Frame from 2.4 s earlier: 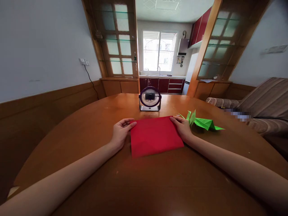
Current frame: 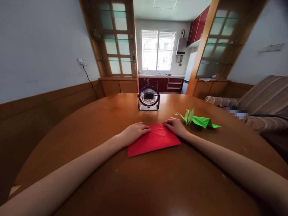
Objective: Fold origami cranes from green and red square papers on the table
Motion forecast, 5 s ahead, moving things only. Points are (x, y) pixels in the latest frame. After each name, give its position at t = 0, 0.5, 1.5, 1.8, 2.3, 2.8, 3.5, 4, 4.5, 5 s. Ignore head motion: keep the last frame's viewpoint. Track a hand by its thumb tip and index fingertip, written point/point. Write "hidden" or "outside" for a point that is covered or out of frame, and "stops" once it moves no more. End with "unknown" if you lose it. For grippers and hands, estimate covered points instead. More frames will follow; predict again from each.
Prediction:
red origami paper: (153, 140) (155, 138) (148, 139) (147, 139) (153, 134) (152, 133) (151, 135) (151, 133) stops
left hand: (144, 133)/(152, 132) (158, 148)/(154, 129) (146, 155)/(142, 129) (137, 154)/(134, 128) (154, 154)/(156, 146) (154, 148)/(155, 147) (153, 149)/(152, 146) (150, 146)/(149, 145) (152, 145)/(150, 144) (146, 146)/(148, 146)
right hand: (164, 124)/(163, 125) (165, 122)/(163, 121) (152, 150)/(153, 129) (158, 153)/(155, 130) (159, 152)/(158, 129) (159, 149)/(159, 128) (160, 151)/(155, 136) (162, 147)/(157, 145) unknown

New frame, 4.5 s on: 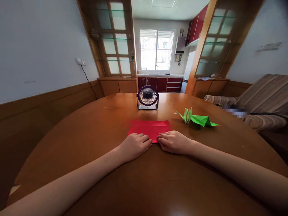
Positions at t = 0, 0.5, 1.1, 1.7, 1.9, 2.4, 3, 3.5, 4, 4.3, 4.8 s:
red origami paper: (150, 130) (151, 132) (151, 134) (150, 133) (150, 133) (150, 133) (150, 132) (151, 134) (152, 136) stops
left hand: (151, 144)/(149, 143) (145, 145)/(147, 145) (148, 153)/(150, 154) (152, 143)/(150, 146) (153, 146)/(150, 148) (153, 148)/(159, 145) (153, 151)/(159, 147) (153, 149)/(158, 146) (153, 152)/(160, 140) stops

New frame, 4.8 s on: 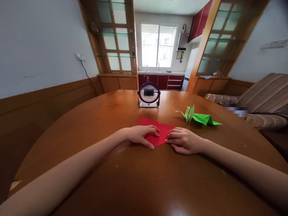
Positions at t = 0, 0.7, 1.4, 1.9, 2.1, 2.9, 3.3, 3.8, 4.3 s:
red origami paper: (154, 134) (156, 135) (160, 132) (159, 130) (160, 139) (156, 146) (156, 147) (154, 149) (154, 150)
left hand: (154, 150)/(160, 138) (156, 150)/(159, 138) (162, 148)/(160, 137) (154, 139)/(153, 144) (145, 138)/(147, 143) (148, 142)/(151, 140) (148, 141)/(151, 139) (147, 142)/(151, 139) (148, 143)/(154, 134)
right hand: (173, 146)/(166, 145) (182, 138)/(187, 143) (181, 135)/(182, 139) (183, 133)/(181, 135) (182, 130)/(179, 131) (161, 132)/(163, 126) (163, 133)/(163, 127) (168, 138)/(158, 136) (169, 145)/(157, 139)

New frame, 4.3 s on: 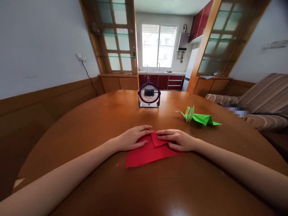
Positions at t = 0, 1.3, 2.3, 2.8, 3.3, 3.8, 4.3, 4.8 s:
red origami paper: (153, 149) (153, 150) (155, 149) (154, 151) (154, 149) (151, 144) (150, 143) (152, 141)
left hand: (147, 142)/(154, 134) (147, 144)/(152, 142) (158, 156)/(165, 141) (156, 143)/(161, 131) (151, 139)/(157, 125) (150, 140)/(153, 131) (152, 154)/(153, 131) (150, 153)/(156, 137)
right hand: (168, 144)/(157, 139) (166, 148)/(157, 143) (179, 151)/(177, 153) unknown

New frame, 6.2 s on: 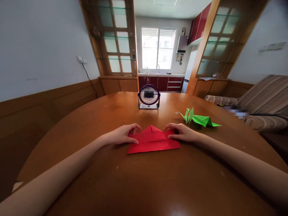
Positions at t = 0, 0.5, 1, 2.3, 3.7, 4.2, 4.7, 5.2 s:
red origami paper: (153, 141) (155, 140) (154, 141) (153, 141) (152, 139) (152, 140) (154, 138) (154, 134)
left hand: (139, 142)/(141, 132) (148, 143)/(154, 139) (153, 136)/(158, 134) (151, 136)/(156, 130) (126, 146)/(137, 147) (123, 145)/(133, 150) (144, 147)/(150, 138) (150, 132)/(148, 124)
right hand: (169, 138)/(164, 131) (169, 135)/(164, 135) (168, 133)/(164, 135) (171, 144)/(163, 141) (177, 138)/(173, 140) (177, 137)/(175, 140) (171, 143)/(167, 137) (160, 133)/(157, 127)

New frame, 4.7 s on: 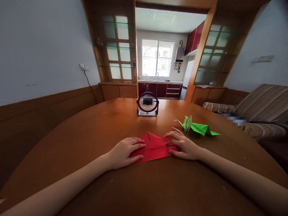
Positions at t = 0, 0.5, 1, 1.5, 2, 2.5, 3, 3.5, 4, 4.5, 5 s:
red origami paper: (152, 148) (152, 143) (151, 138) (152, 123) (149, 134) (148, 139) (150, 141) (149, 138) (148, 138) (148, 138) (148, 135)
left hand: (142, 158)/(148, 147) (148, 141)/(147, 133) (142, 133)/(141, 125) (148, 139)/(153, 129) (146, 132)/(145, 125) (145, 139)/(137, 120) (143, 144)/(148, 140) (147, 152)/(149, 145) (151, 153)/(153, 149) (152, 150)/(151, 151) (155, 147)/(151, 148)
right hand: (170, 153)/(166, 147) (159, 142)/(156, 135) (162, 138)/(161, 135) (165, 129)/(166, 126) (154, 154)/(148, 142) (153, 150)/(149, 144) (155, 149)/(152, 147) (159, 147)/(155, 147) (163, 147)/(158, 146) (166, 148)/(160, 150) (161, 148)/(164, 149)

